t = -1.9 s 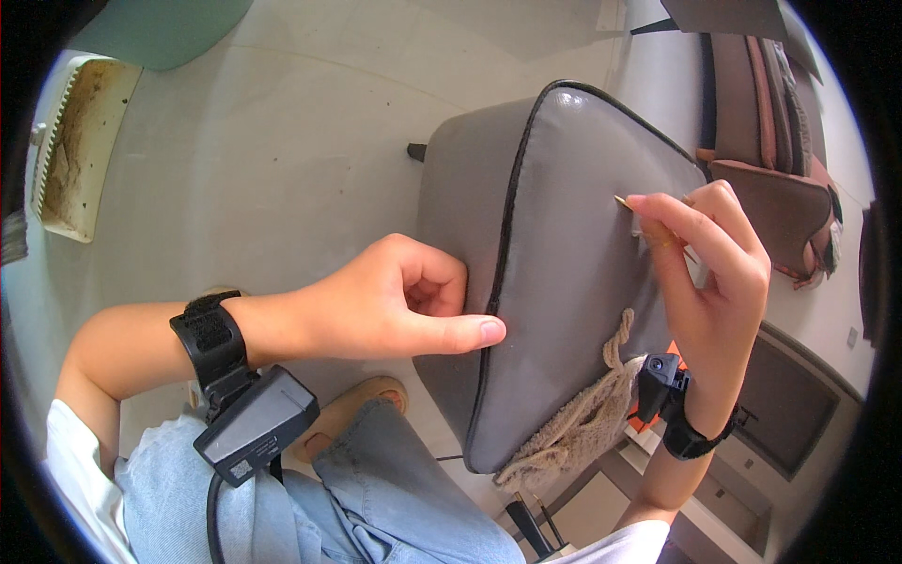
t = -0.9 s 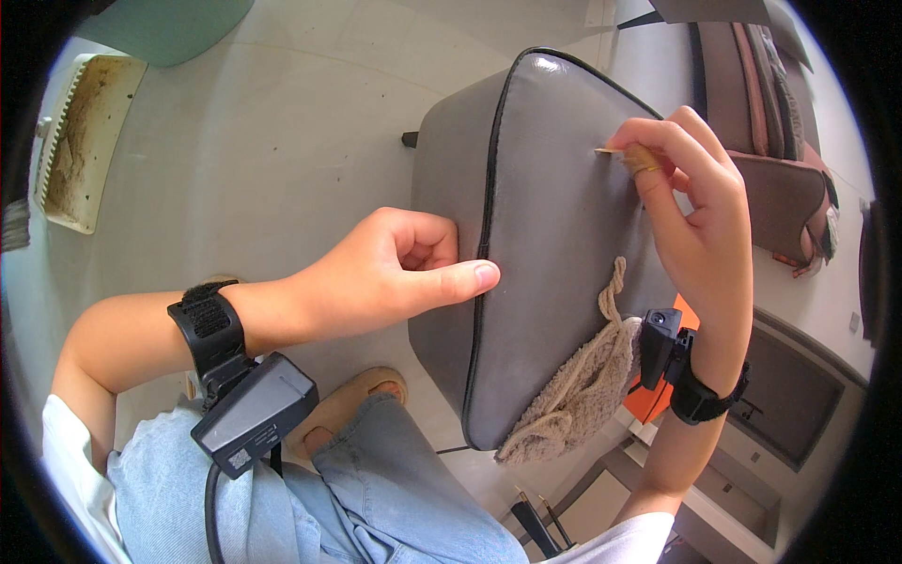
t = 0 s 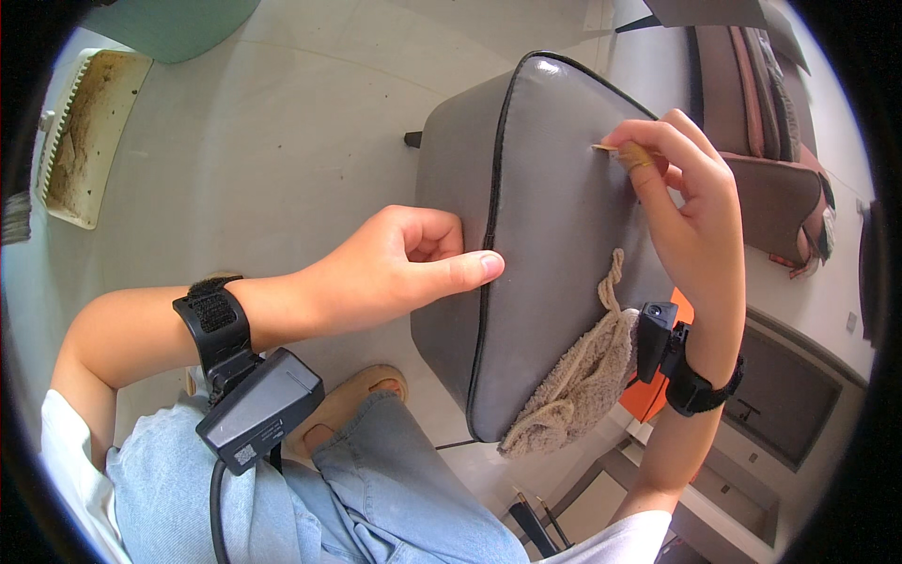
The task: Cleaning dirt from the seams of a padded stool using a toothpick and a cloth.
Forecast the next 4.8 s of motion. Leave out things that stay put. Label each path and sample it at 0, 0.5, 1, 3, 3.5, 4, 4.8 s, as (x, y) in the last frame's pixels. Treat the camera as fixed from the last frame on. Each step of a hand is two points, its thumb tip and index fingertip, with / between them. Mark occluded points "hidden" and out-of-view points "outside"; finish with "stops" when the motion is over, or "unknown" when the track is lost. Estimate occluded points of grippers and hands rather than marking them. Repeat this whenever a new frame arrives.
wooden toothpick: (629, 151) (633, 151) (628, 155) (639, 125) (654, 132) (663, 190) (686, 332)
right hand: (630, 157)/(619, 143) (634, 154)/(623, 140) (632, 163)/(622, 147) (650, 131)/(642, 101) (666, 136)/(661, 111) (683, 189)/(672, 155) (677, 326)/(691, 299)

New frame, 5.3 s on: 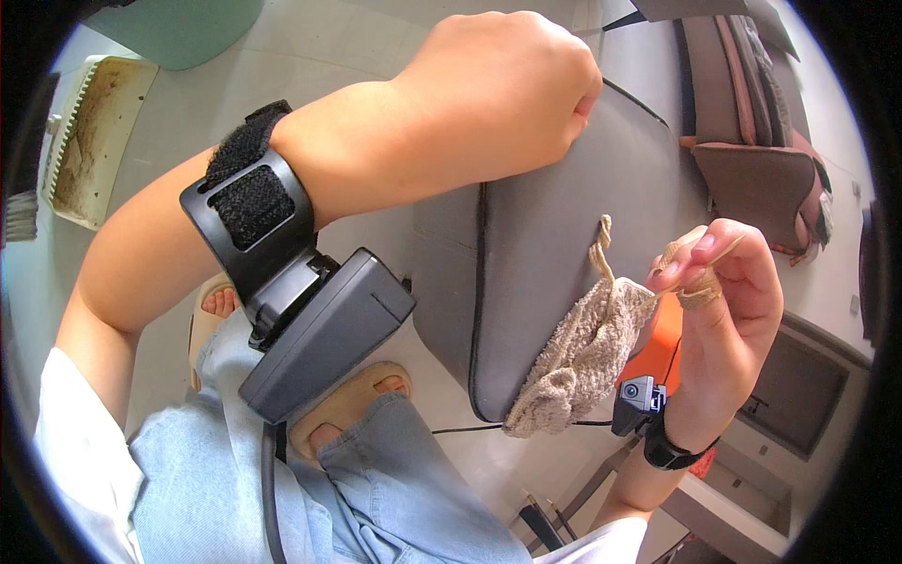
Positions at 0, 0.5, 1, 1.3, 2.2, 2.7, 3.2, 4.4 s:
wooden toothpick: (705, 268) (679, 187) (633, 124) (630, 125) (628, 119) (631, 117) hidden (585, 112)
left hand: (564, 113)/(558, 104) outside (291, 14)/(280, 49) (305, 30)/(287, 65) (317, 30)/(298, 69) (320, 33)/(301, 70) (276, 38)/(262, 73) (317, 59)/(297, 94)
right hand: (695, 265)/(700, 248) (693, 181)/(687, 158) (640, 127)/(642, 120) (634, 131)/(640, 125) (631, 125)/(639, 123) (632, 122)/(639, 118) (606, 107)/(600, 94) (594, 119)/(601, 111)

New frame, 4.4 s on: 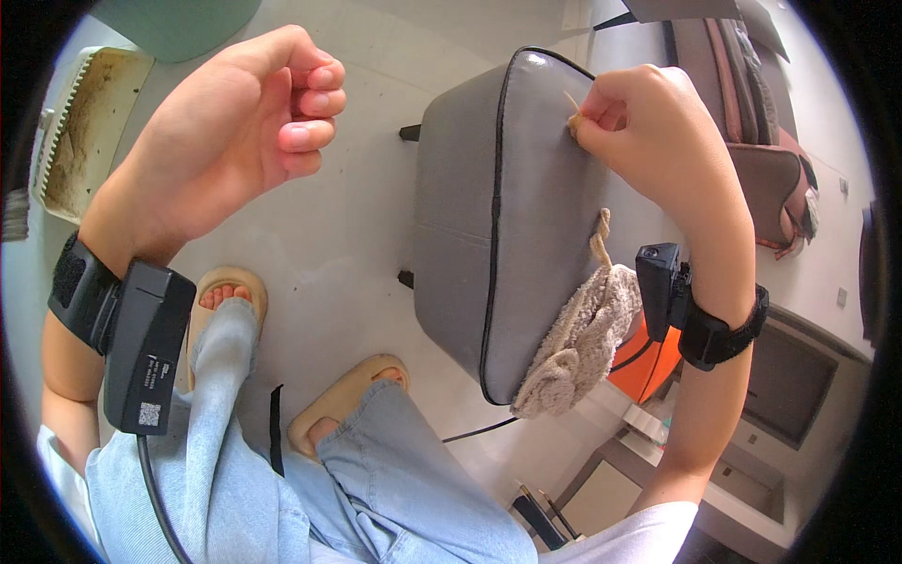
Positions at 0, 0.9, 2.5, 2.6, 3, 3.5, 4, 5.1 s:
wooden toothpick: (579, 111) hidden (602, 370) (592, 396) (613, 384) stops
left hand: (329, 52)/(309, 86) (279, 44)/(264, 71) unknown
right hand: (588, 118)/(594, 111) (641, 128)/(650, 126) (618, 371)/(607, 373) (601, 396)/(587, 389) (619, 390)/(618, 374) (606, 384)/(613, 375) stops

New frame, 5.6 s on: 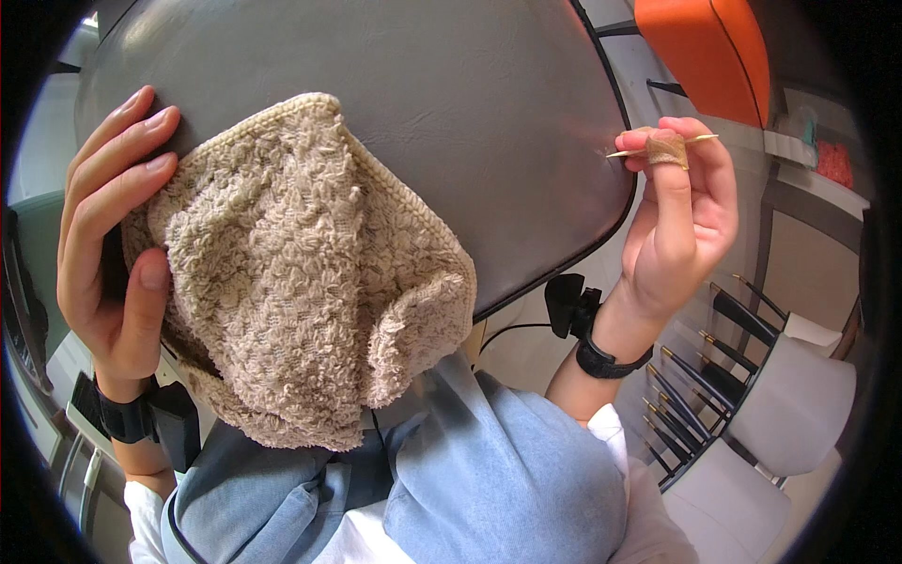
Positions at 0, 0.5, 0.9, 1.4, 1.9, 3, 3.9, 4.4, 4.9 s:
wooden toothpick: (662, 145) (661, 137) (679, 168) (669, 175) (668, 175) (600, 152) (638, 83) (634, 75) (643, 71)
beige textured cloth: (299, 275) (299, 275) (299, 275) (299, 275) (299, 275) (299, 275) (299, 326) stops
left hand: (165, 257)/(168, 162) (165, 257)/(165, 163) (159, 255)/(165, 164) (154, 257)/(160, 167) (164, 257)/(168, 170) (197, 266)/(193, 177) (129, 360)/(124, 324) (130, 356)/(126, 319) (128, 353)/(127, 318)
right hand: (662, 146)/(669, 120) (663, 139)/(666, 118) (683, 169)/(688, 143) (671, 176)/(675, 145) (668, 175)/(676, 149) (587, 167)/(610, 132) (633, 79)/(630, 57) (626, 71)/(624, 46) (636, 72)/(633, 43)

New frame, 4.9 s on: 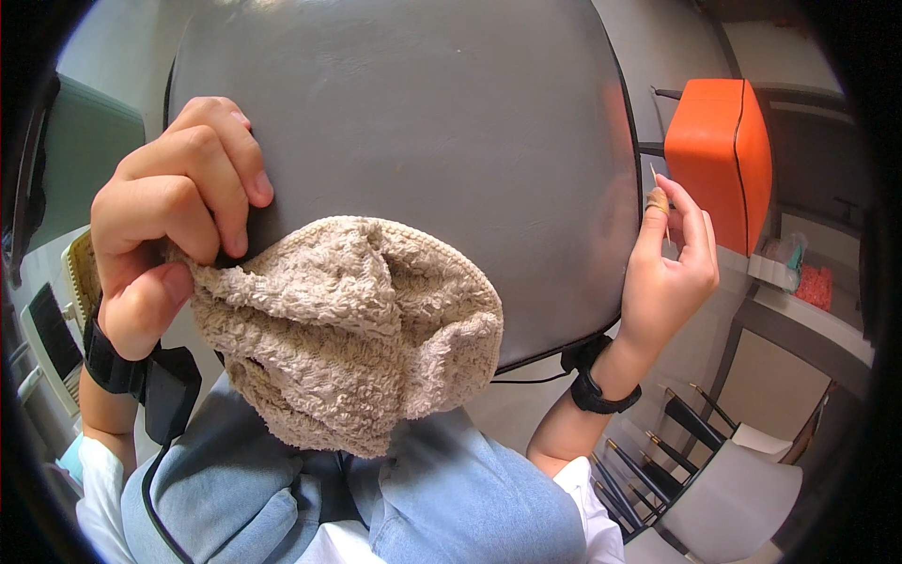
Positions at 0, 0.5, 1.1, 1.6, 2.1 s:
wooden toothpick: (661, 203) (666, 206) (562, 228) (510, 187) (501, 179)
beige textured cloth: (354, 331) (348, 332) (348, 320) (375, 326) (378, 320)
left hand: (172, 297)/(181, 262) (182, 305)/(172, 267) (243, 333)/(333, 217) (308, 333)/(368, 224) (307, 311)/(368, 224)
right hand: (655, 202)/(661, 180) (660, 205)/(663, 187) (566, 250)/(557, 212) (516, 198)/(490, 163) (503, 183)/(481, 157)

